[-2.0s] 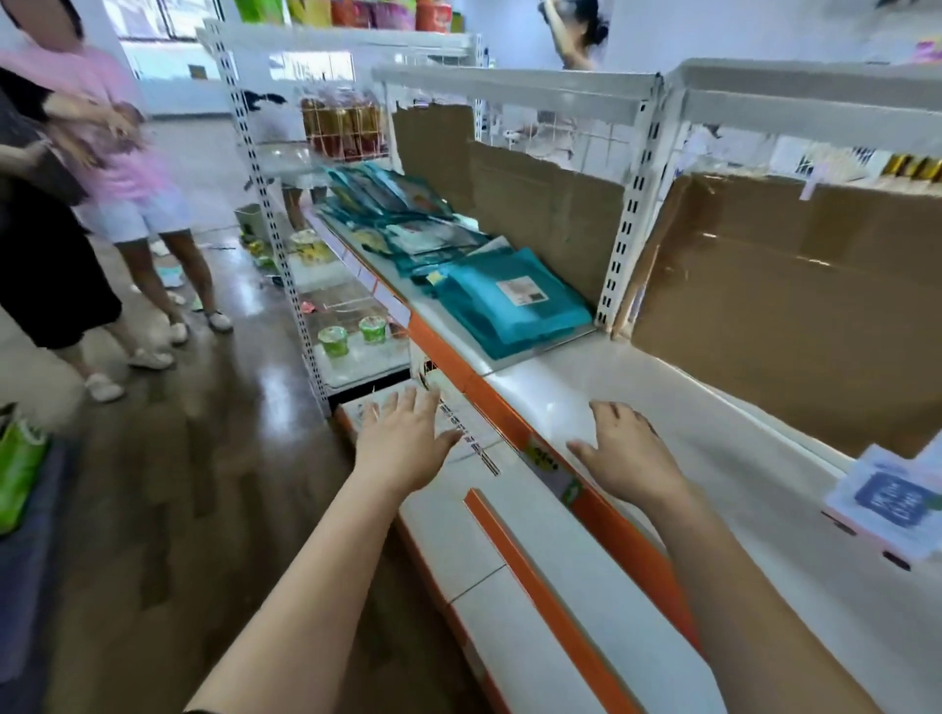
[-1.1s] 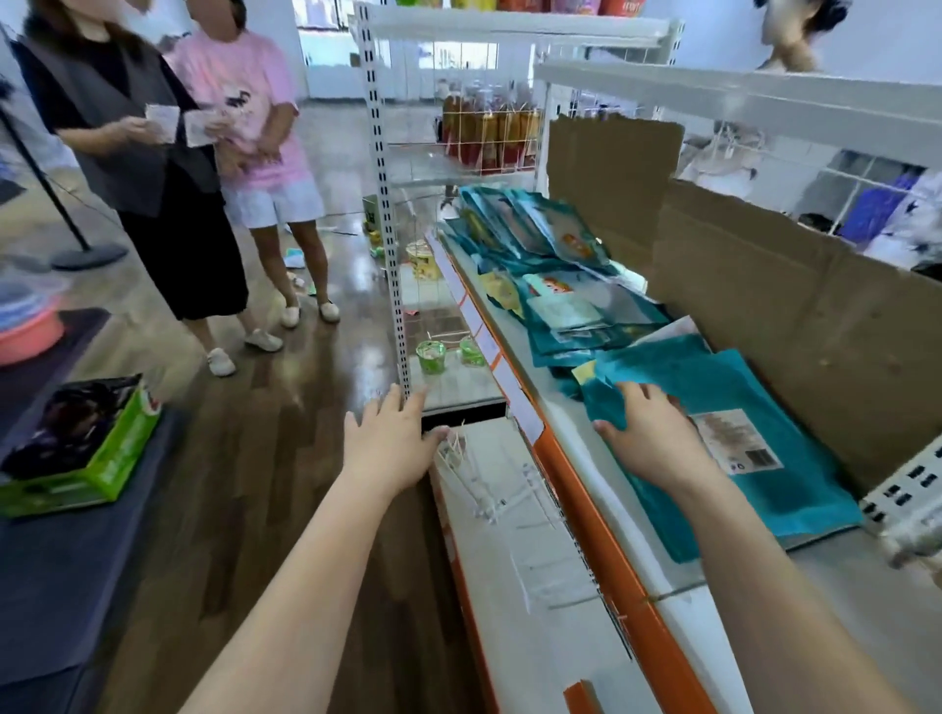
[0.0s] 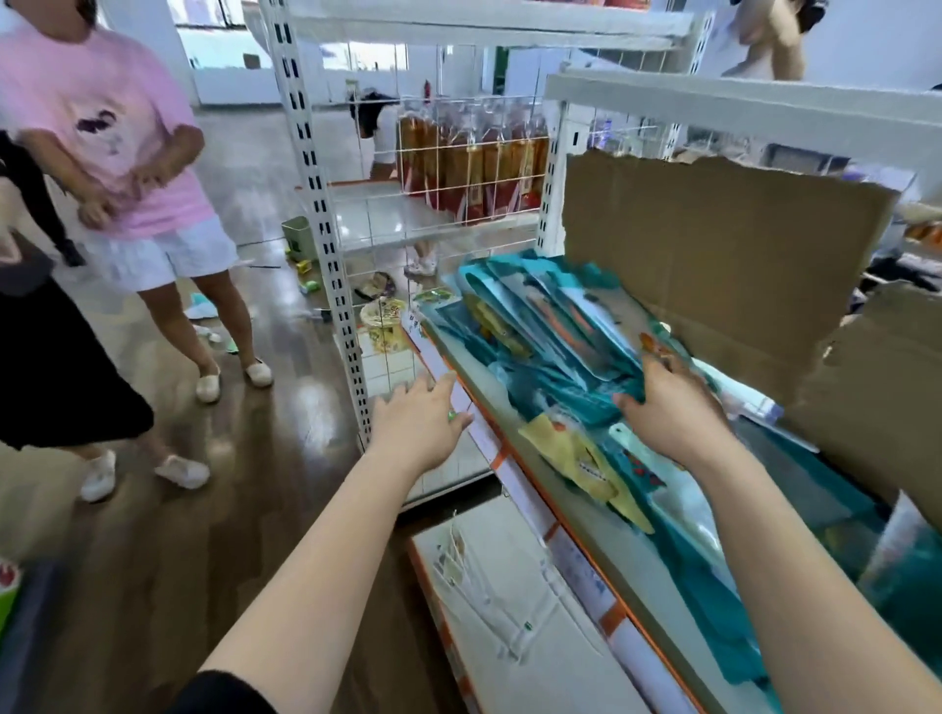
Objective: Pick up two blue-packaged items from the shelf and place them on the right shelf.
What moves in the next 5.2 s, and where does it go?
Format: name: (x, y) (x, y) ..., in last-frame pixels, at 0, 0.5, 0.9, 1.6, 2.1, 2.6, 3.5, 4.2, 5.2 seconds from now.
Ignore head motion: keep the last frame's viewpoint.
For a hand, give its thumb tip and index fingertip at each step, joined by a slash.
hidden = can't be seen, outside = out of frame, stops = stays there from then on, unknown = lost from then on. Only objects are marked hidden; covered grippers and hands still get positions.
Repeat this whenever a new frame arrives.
teal packet with blue-rimmed mirror: (626, 331) (626, 331) (626, 331) (557, 314) (515, 320) (500, 323) (443, 317) (459, 357) outside
teal packet with orange-rimmed mirror: hidden hidden hidden hidden (601, 306) (611, 331) (591, 296) (644, 388) hidden
left hand: (470, 405)/(452, 364) (486, 337)/(471, 303) (486, 318)/(475, 297) (540, 306)/(511, 340) (471, 290)/(465, 300) (463, 287)/(456, 289) (407, 298)/(393, 288) (401, 331)/(405, 318) outside
right hand: (615, 390)/(641, 351) (605, 345)/(621, 312) (622, 309)/(625, 311) (524, 320)/(531, 316) (602, 318)/(630, 332) (598, 320)/(627, 328) (633, 315)/(641, 308) (727, 416)/(718, 444) unknown

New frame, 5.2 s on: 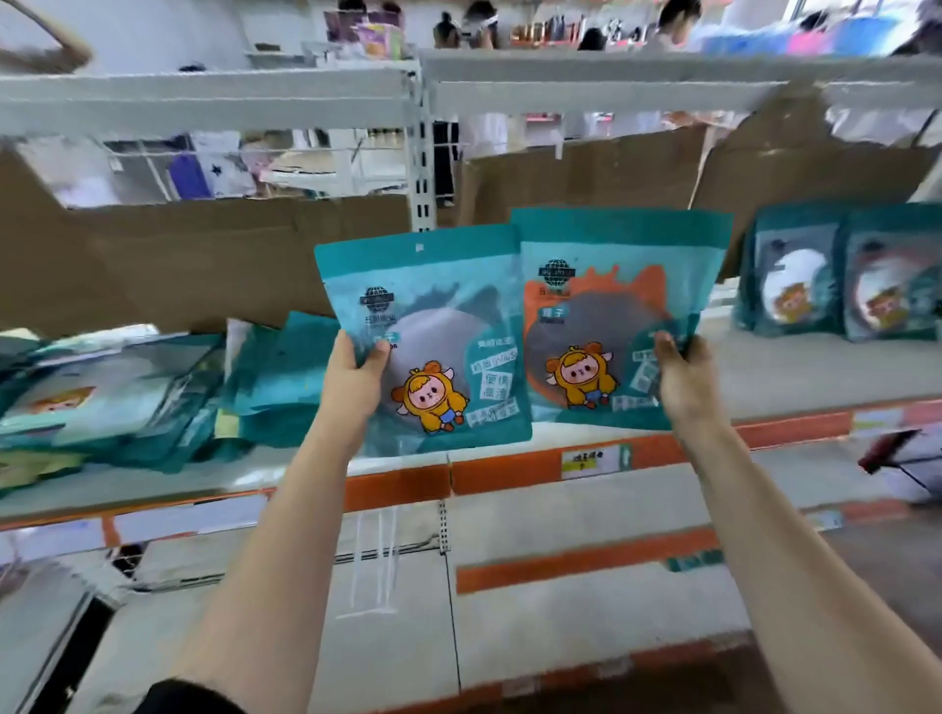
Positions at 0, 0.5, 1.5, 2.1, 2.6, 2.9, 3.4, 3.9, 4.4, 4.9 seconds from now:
teal packet with blue-rimmed mirror: (433, 342) (623, 332) (703, 296) (675, 316) (683, 326) (678, 330) (691, 324) (704, 324) (704, 324) hidden
teal packet with orange-rimmed mirror: (612, 319) (857, 343) outside (934, 264) (919, 278) (911, 280) outside outside hidden hidden
left hand: (383, 341)/(383, 341) (633, 303)/(622, 296) (771, 256)/(762, 262) (785, 270)/(765, 273) (793, 277)/(771, 274) (787, 287)/(746, 282) (803, 295)/(772, 261) (772, 340)/(730, 312) (662, 425)/(600, 412) (481, 525)/(398, 527)
right hand: (654, 323)/(646, 335) (903, 361)/(891, 370) outside outside (911, 289)/(918, 291) (903, 301)/(941, 290) (897, 292)/(920, 267) (805, 325)/(783, 292) (693, 362)/(661, 332) (540, 406)/(509, 367)

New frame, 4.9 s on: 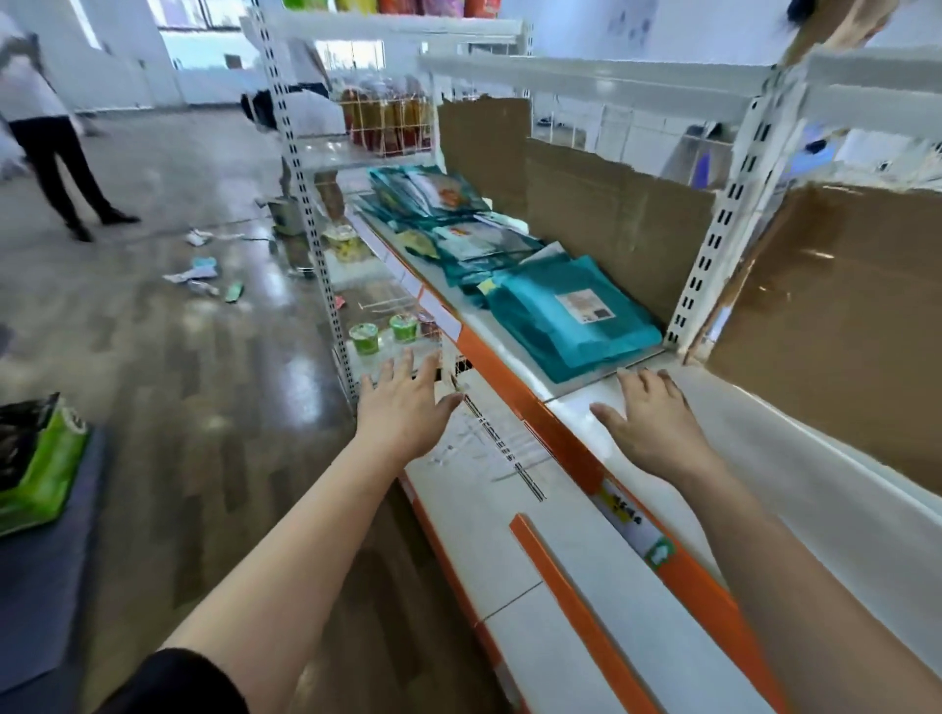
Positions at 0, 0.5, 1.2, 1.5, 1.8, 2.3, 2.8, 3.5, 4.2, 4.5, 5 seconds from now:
teal packet with orange-rimmed mirror: hidden hidden hidden (419, 196) (419, 196) (419, 196) (410, 188) (407, 187) (401, 182) (390, 186) (380, 175)
left hand: (458, 385)/(433, 343) (379, 312)/(355, 287) (324, 240)/(310, 221) (344, 222)/(334, 207) (376, 204)/(368, 189) (397, 184)/(389, 186) (407, 188)/(406, 195) (405, 185)/(401, 192) (394, 180)/(396, 183) (376, 187)/(379, 192) (370, 182)/(372, 173)
right hand: (594, 397)/(622, 365) (483, 292)/(503, 274) (409, 231)/(431, 222) (412, 216)/(434, 207) (430, 201)/(447, 194) (446, 192)/(463, 186) (441, 190)/(460, 198) (435, 197)/(469, 205) (465, 208)/(467, 207) (457, 204)/(463, 206) (447, 182)/(447, 184)

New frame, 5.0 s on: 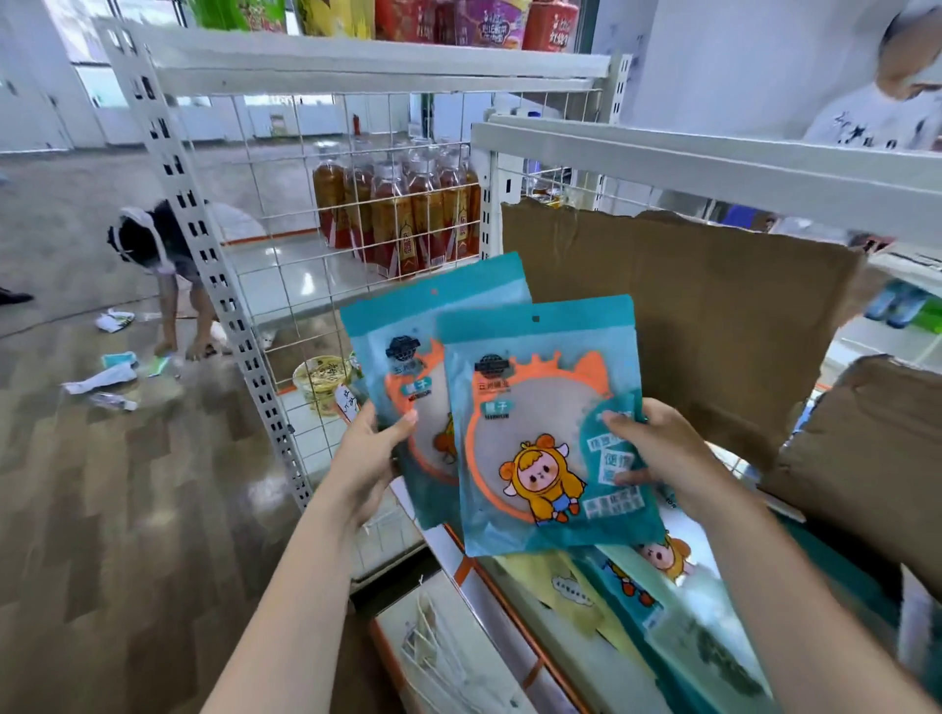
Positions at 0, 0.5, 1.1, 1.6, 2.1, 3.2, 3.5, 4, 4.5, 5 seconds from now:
teal packet with orange-rimmed mirror: (548, 427) (564, 457) outside hidden hidden hidden hidden hidden hidden hidden
teal packet with orange-rimmed mirror: (434, 386) (400, 435) (440, 543) outside hidden hidden hidden hidden hidden hidden
left hand: (415, 408)/(416, 386) (343, 434)/(343, 409) (346, 548)/(347, 535) outside unknown
right hand: (602, 410)/(599, 412) (637, 458)/(643, 473) outside unknown

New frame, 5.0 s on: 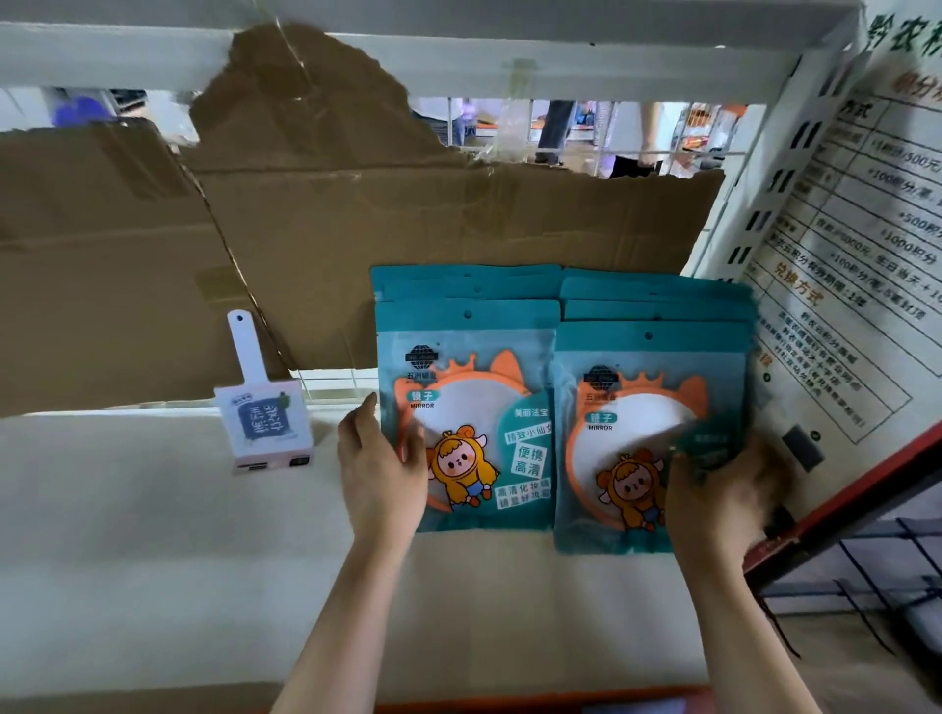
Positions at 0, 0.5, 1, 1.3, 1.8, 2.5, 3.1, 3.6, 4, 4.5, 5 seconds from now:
left hand: (417, 423)/(373, 398) (299, 520)/(260, 477) outside outside unknown
right hand: (680, 458)/(752, 437) (508, 486)/(524, 440) (199, 636)/(207, 558) outside outside outside outside outside outside outside outside

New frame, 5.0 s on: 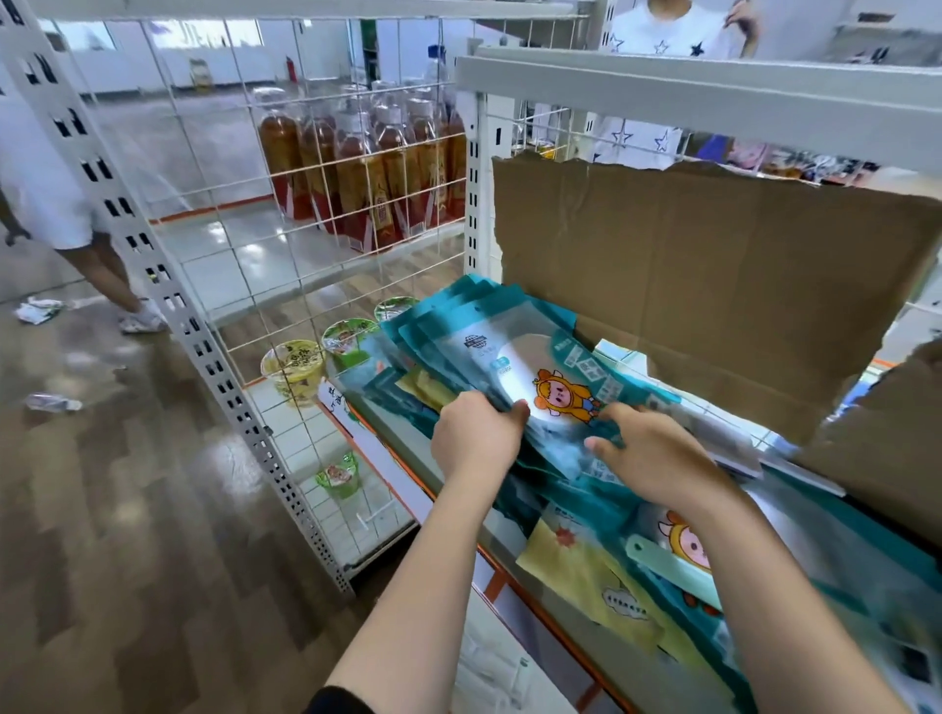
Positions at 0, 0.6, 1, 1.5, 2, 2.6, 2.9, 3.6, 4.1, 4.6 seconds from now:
teal packet with blue-rimmed mirror: (533, 380) (469, 406) (419, 414) (406, 410) (371, 416) (322, 388) (353, 417) outside hidden hidden
teal packet with orange-rimmed mirror: hidden (555, 368) (533, 373) (525, 377) (515, 380) (481, 350) (576, 428) hidden hidden hidden
left hand: (521, 394)/(495, 423) (418, 401)/(395, 388) (378, 396)/(371, 386) (354, 375)/(345, 366) (315, 389)/(304, 378) (247, 363)/(242, 347) (274, 385)/(265, 374) outside unknown
right hand: (584, 430)/(596, 408) (558, 388)/(575, 371) (533, 376)/(561, 351) (516, 373)/(546, 357) (533, 353)/(548, 365) (549, 356)/(553, 392) (668, 465)/(655, 502) unknown

